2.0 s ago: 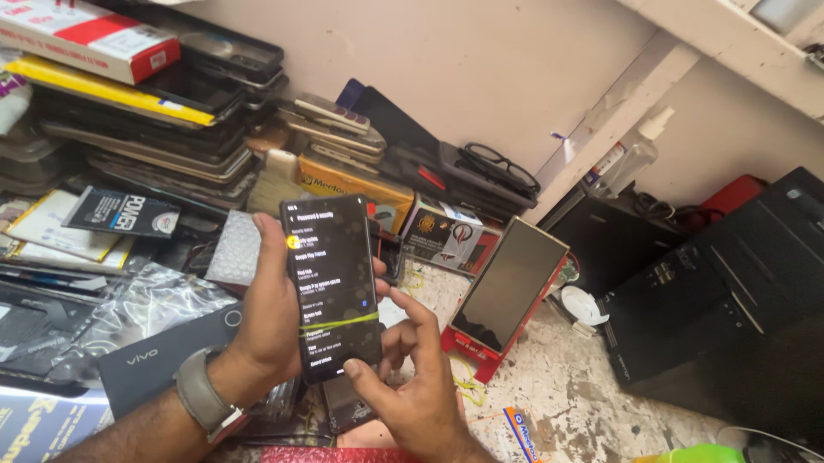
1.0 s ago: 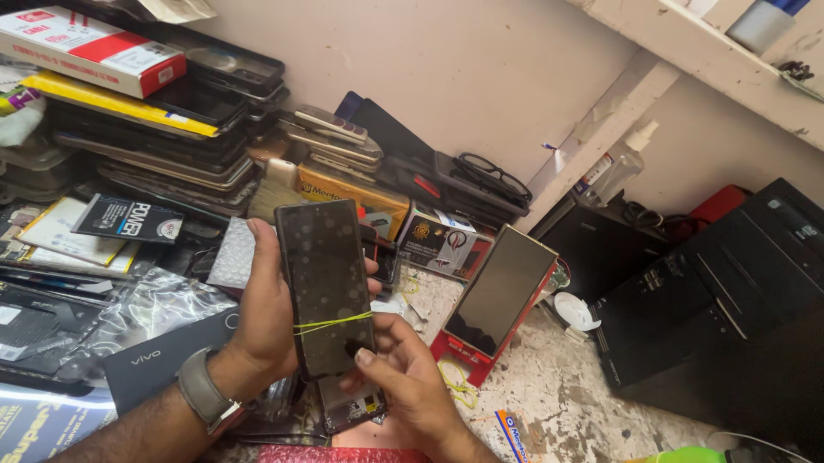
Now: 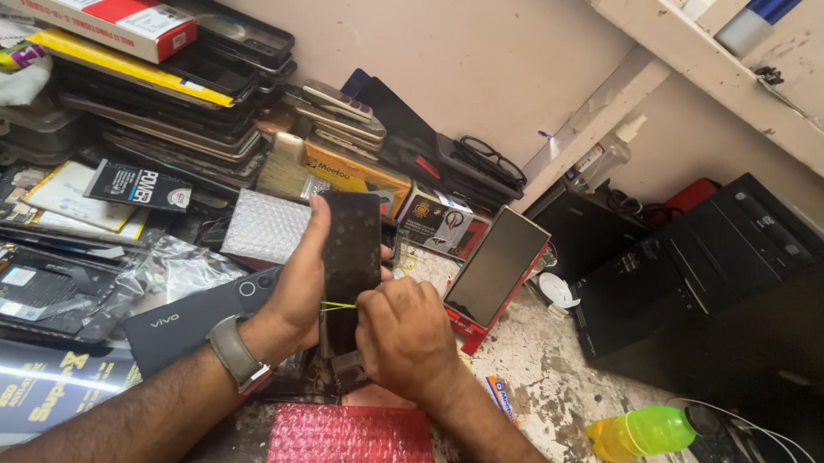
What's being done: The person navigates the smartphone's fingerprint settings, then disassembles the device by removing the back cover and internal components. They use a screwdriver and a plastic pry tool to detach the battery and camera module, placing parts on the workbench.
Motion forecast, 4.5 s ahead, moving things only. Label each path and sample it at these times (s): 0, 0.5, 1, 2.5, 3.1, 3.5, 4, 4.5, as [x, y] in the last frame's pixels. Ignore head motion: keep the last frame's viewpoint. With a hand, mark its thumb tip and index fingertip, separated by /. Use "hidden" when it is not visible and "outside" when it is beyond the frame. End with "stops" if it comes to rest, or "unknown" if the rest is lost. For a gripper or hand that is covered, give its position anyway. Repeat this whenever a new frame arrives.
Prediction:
black smartphone with open back: [350, 268] [340, 260] [344, 268] [311, 258] [301, 248] [313, 245] [331, 207] [341, 203]
yellow rubber band: [339, 306] [346, 300] [333, 309] [370, 398] [368, 362] [387, 361] [411, 360] [433, 358]
left hand: [310, 200]/[375, 226] [312, 194]/[363, 219] [322, 201]/[368, 233] [241, 201]/[315, 213] [243, 202]/[305, 206] [251, 199]/[314, 199] [255, 152]/[321, 150] [291, 163]/[329, 151]
right hand: [361, 315]/[361, 300] [335, 347]/[340, 322] [359, 327]/[361, 322] [365, 415]/[385, 426] [368, 377]/[379, 357] [369, 371]/[385, 329] [375, 351]/[383, 345] [427, 361]/[413, 333]

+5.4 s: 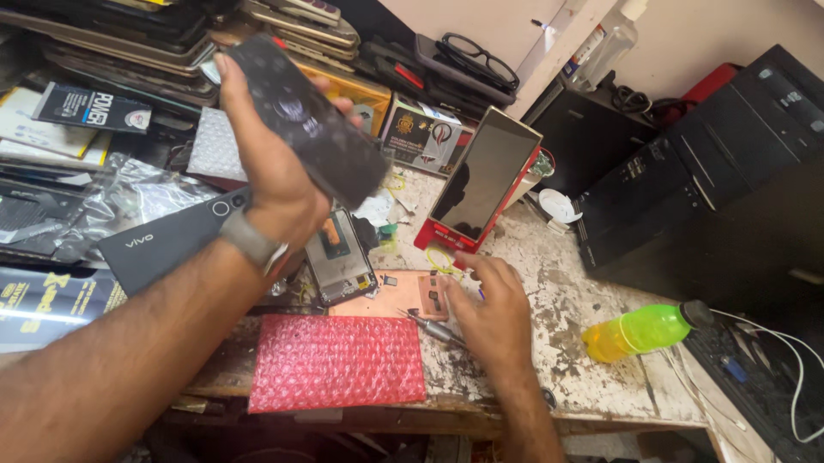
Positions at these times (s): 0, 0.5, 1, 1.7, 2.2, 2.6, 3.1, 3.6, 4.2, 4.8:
black smartphone with open back: [304, 121] [357, 201] [331, 204] [327, 364] [335, 373] stops
gray phone battery: hidden hidden [372, 232] [336, 395] [337, 404] [338, 414] [340, 436] [332, 405] stops
left hand: [209, 59]/[312, 77] [257, 132]/[389, 138] [334, 186]/[339, 136] [337, 367]/[357, 331] [341, 388]/[362, 353] [341, 386]/[369, 347] [352, 402]/[380, 366] [294, 311]/[381, 336] [295, 328]/[379, 350] [293, 321]/[373, 341]
right hand: [450, 279]/[459, 256] [436, 269]/[402, 254] [388, 299]/[395, 266] [358, 340]/[359, 321] [357, 349]/[365, 336] [341, 365]/[342, 347] [343, 374]/[350, 358] [355, 363]/[358, 347] [349, 360]/[356, 350] [357, 366]/[354, 347]

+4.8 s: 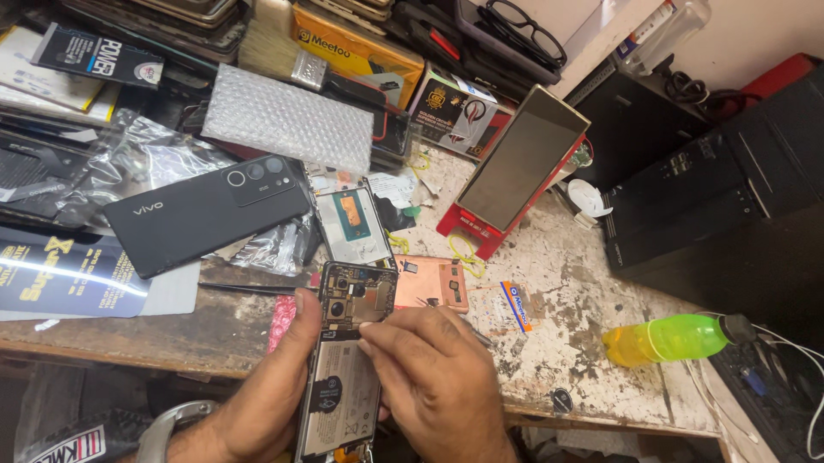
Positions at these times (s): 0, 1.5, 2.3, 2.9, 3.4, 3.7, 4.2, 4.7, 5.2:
black smartphone with open back: [345, 360] [333, 400] [351, 329] [332, 317] [331, 314] [320, 314] [257, 308] [268, 328] [243, 342]
gray phone battery: [341, 392] [327, 422] [351, 352] [370, 347] [411, 304] [549, 301] [540, 327] [535, 341] [537, 339]
orange flex cable: hidden hidden hidden [340, 330] [340, 325] [332, 327] [276, 320] [284, 343] [261, 368]
left hand: [305, 295]/[388, 323] [353, 303]/[392, 424] [302, 257]/[395, 291] [266, 249]/[363, 260] [279, 248]/[364, 258] [248, 251]/[354, 250] [155, 238]/[300, 236] [166, 261]/[311, 254] [118, 291]/[287, 274]
right hand: [372, 350]/[371, 331] [389, 377]/[389, 360] [339, 387]/[358, 352] [383, 352]/[390, 348] [432, 300]/[452, 281] [560, 318]/[585, 299] [533, 342]/[541, 334] [528, 363]/[535, 344] [397, 384]/[399, 357]

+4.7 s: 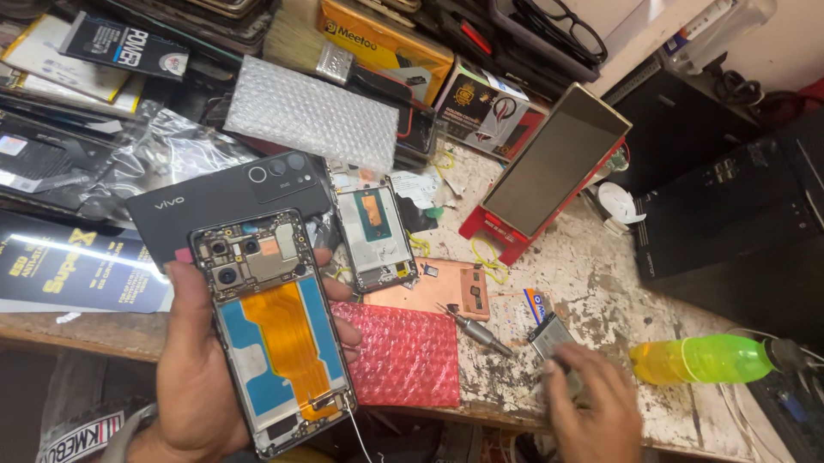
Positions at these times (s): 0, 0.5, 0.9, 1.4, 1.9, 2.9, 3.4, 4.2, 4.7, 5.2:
black smartphone with open back: [273, 332] [247, 347] [246, 343] [249, 333] [304, 348] [315, 358] [298, 360] [303, 356] [309, 352] [312, 346]
orange flex cable: [290, 347] [265, 374] [263, 370] [267, 360] [310, 373] [320, 382] [299, 381] [316, 381] [320, 387] [324, 383]
left hand: [168, 263]/[319, 254] [116, 294]/[294, 275] [110, 298]/[290, 277] [105, 289]/[294, 262] [199, 287]/[355, 284] [251, 285]/[349, 287] [215, 299]/[289, 295] [251, 280]/[349, 295] [245, 267]/[343, 274] [252, 264]/[346, 265]
right hand: [547, 369]/[555, 348] [408, 387]/[411, 359] [415, 360]/[419, 332] [424, 366]/[430, 334] [392, 377]/[402, 339] [351, 361]/[357, 351] [323, 396]/[323, 342] [332, 387]/[330, 352] [339, 393]/[334, 359] [343, 390]/[339, 356]

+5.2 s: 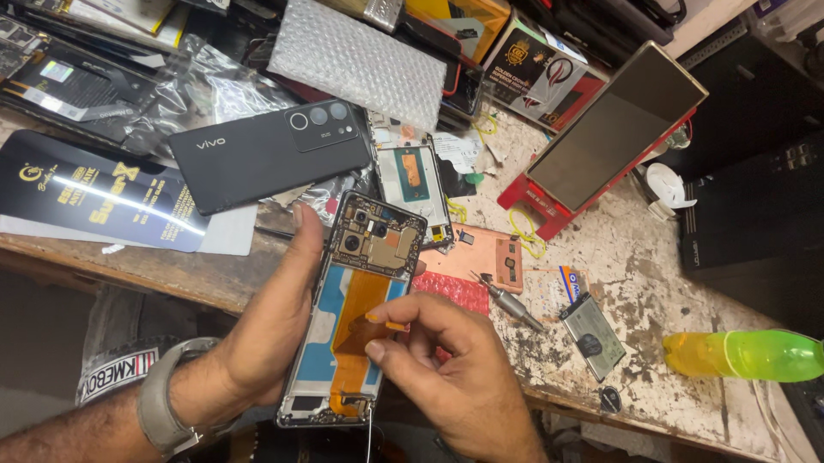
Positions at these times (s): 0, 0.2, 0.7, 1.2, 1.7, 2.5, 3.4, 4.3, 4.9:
black smartphone with open back: [352, 309] [354, 311] [357, 309] [355, 311] [352, 309] [351, 296] [333, 278] [350, 283] [338, 277]
orange flex cable: [358, 347] [359, 348] [361, 347] [366, 362] [382, 396] [375, 391] [404, 360] [405, 353] [396, 350]
left hand: [301, 217]/[391, 231] [305, 214]/[397, 232] [307, 209]/[411, 240] [310, 218]/[412, 257] [303, 207]/[410, 246] [354, 251]/[412, 266] [314, 215]/[381, 213] [323, 207]/[394, 225] [300, 195]/[384, 214]
right hand: [377, 358]/[375, 323] [377, 351]/[376, 319] [376, 361]/[371, 331] [382, 371]/[377, 346] [383, 393]/[380, 368] [430, 355]/[445, 330] [400, 385]/[404, 343] [391, 376]/[388, 331] [423, 366]/[424, 344]

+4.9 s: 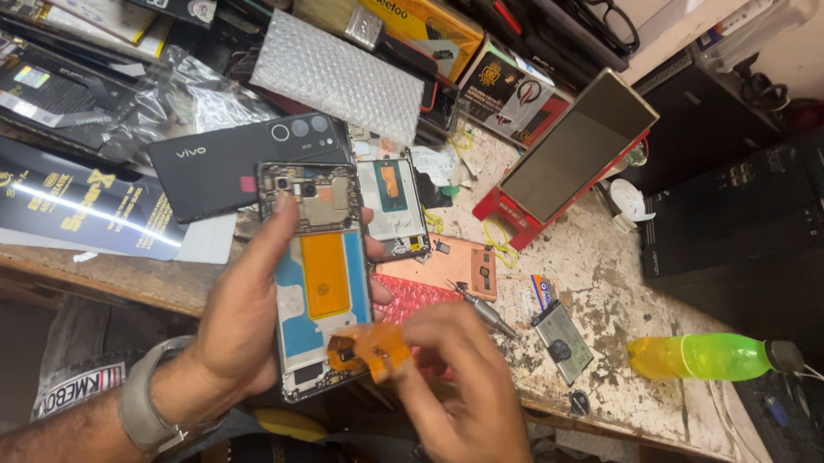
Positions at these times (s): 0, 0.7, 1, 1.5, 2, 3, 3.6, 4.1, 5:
black smartphone with open back: [317, 279] [287, 262] [283, 263] [285, 263] [293, 262] [292, 260] [290, 250] [301, 254] [306, 252]
orange flex cable: [373, 350] [383, 341] [381, 341] [375, 337] [363, 322] [376, 361] [385, 331] [399, 326] [349, 305]
left hand: [279, 197]/[362, 218] [234, 210]/[334, 194] [228, 215]/[326, 197] [231, 219]/[327, 194] [244, 216]/[333, 199] [235, 203]/[331, 192] [239, 212]/[334, 191] [261, 218]/[342, 195] [265, 201]/[352, 208]
right hand: [400, 365]/[401, 343] [378, 364]/[395, 336] [368, 362]/[386, 333] [371, 359]/[391, 334] [373, 350]/[388, 301] [369, 370]/[375, 343] [365, 342]/[375, 316] [362, 329]/[370, 308] [358, 319]/[363, 296]

